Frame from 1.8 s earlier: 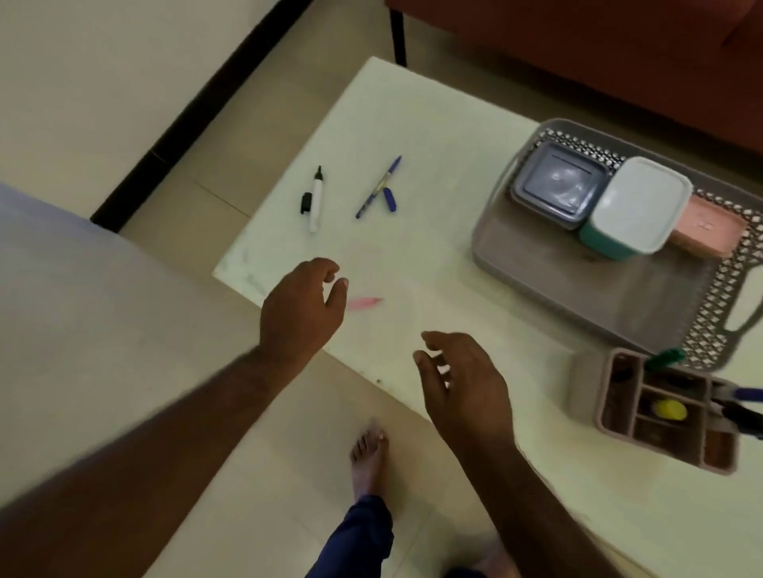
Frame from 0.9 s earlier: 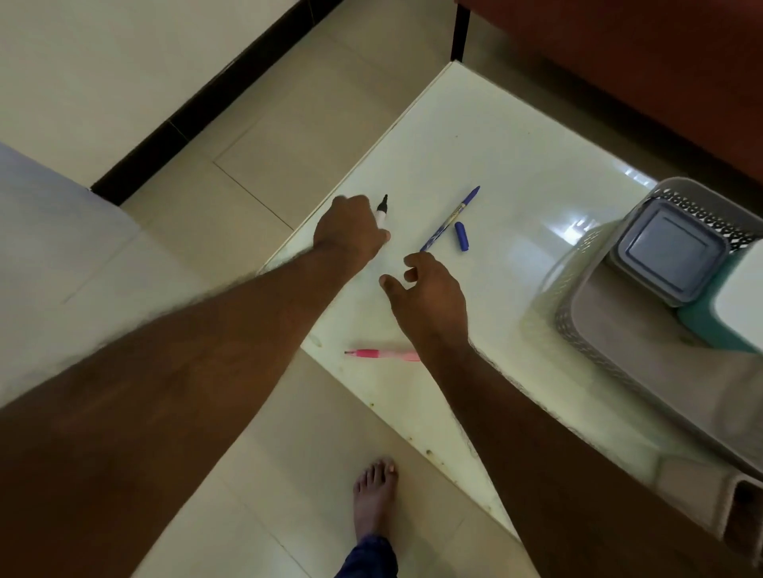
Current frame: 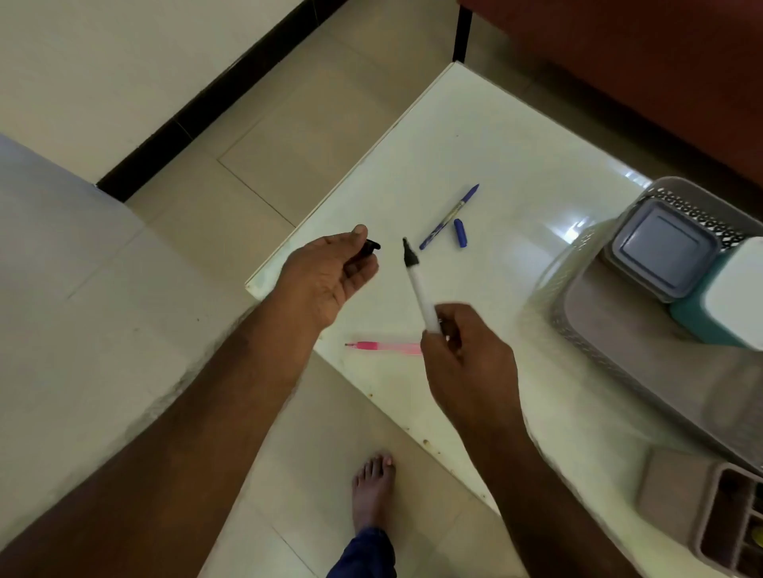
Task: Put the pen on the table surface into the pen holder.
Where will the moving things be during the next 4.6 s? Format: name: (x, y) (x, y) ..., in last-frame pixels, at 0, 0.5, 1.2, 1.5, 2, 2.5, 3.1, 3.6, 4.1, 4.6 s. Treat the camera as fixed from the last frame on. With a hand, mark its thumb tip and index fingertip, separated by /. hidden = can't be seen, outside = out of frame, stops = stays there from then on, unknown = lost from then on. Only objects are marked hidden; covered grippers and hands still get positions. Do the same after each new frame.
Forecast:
white marker with black tip: (421, 292) (562, 393) (685, 471) (751, 500) outside outside outside outside stops
black marker cap: (368, 248) (543, 316) (705, 420) outside outside outside outside outside stops
left hand: (367, 231)/(363, 241) (532, 295)/(522, 302) (697, 393)/(691, 380) outside outside outside outside (666, 496)/(639, 493) (410, 359)/(401, 336) (420, 256)/(407, 241)
right hand: (430, 334)/(426, 319) (578, 451)/(572, 446) (720, 531)/(706, 524) outside outside outside outside outside (551, 410)/(560, 391) (455, 247)/(457, 226)

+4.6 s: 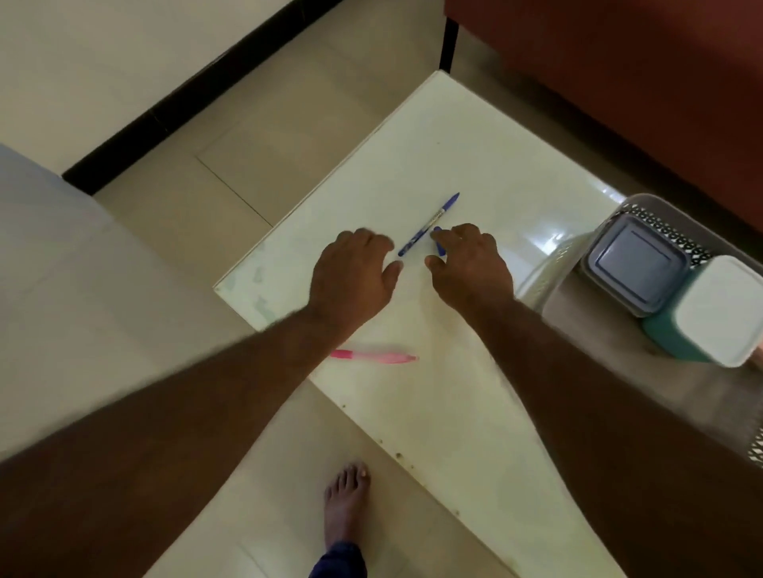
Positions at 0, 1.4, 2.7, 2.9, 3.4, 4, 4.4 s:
blue ballpoint pen: (429, 224) outside outside outside outside stops
blue pen cap: (439, 242) outside outside outside outside stops
pink pen: (373, 356) (373, 356) (373, 356) (373, 356) (375, 366) (689, 443) outside
left hand: (396, 262)/(384, 247) (734, 508)/(717, 502) (445, 434)/(444, 403) (402, 393)/(397, 357) (355, 369)/(350, 364) (662, 493)/(646, 481) outside
right hand: (433, 254)/(436, 234) outside outside outside (554, 470)/(557, 438) (670, 478)/(653, 467) outside

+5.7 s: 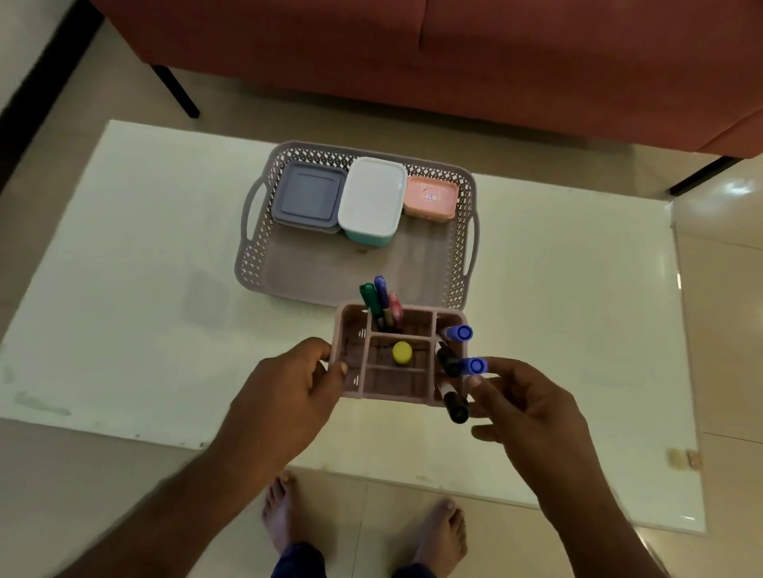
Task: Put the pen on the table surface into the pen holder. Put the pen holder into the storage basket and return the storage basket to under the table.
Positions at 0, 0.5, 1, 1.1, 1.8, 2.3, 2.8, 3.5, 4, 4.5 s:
pink-brown compartment pen holder: (399, 354) (365, 253) (362, 267) (338, 338) stops
gray storage basket: (359, 229) (359, 229) (359, 229) (359, 229) (337, 286) (10, 312) hidden hidden outside (148, 485)
left hand: (346, 362)/(337, 372) (310, 250)/(307, 266) (308, 254)/(303, 268) (277, 236)/(273, 243) (204, 297)/(213, 286) outside unknown
right hand: (474, 381)/(472, 366) (417, 263)/(409, 268) (410, 277)/(401, 280) (443, 263)/(441, 263) (462, 331)/(451, 315) (523, 470)/(484, 386) unknown

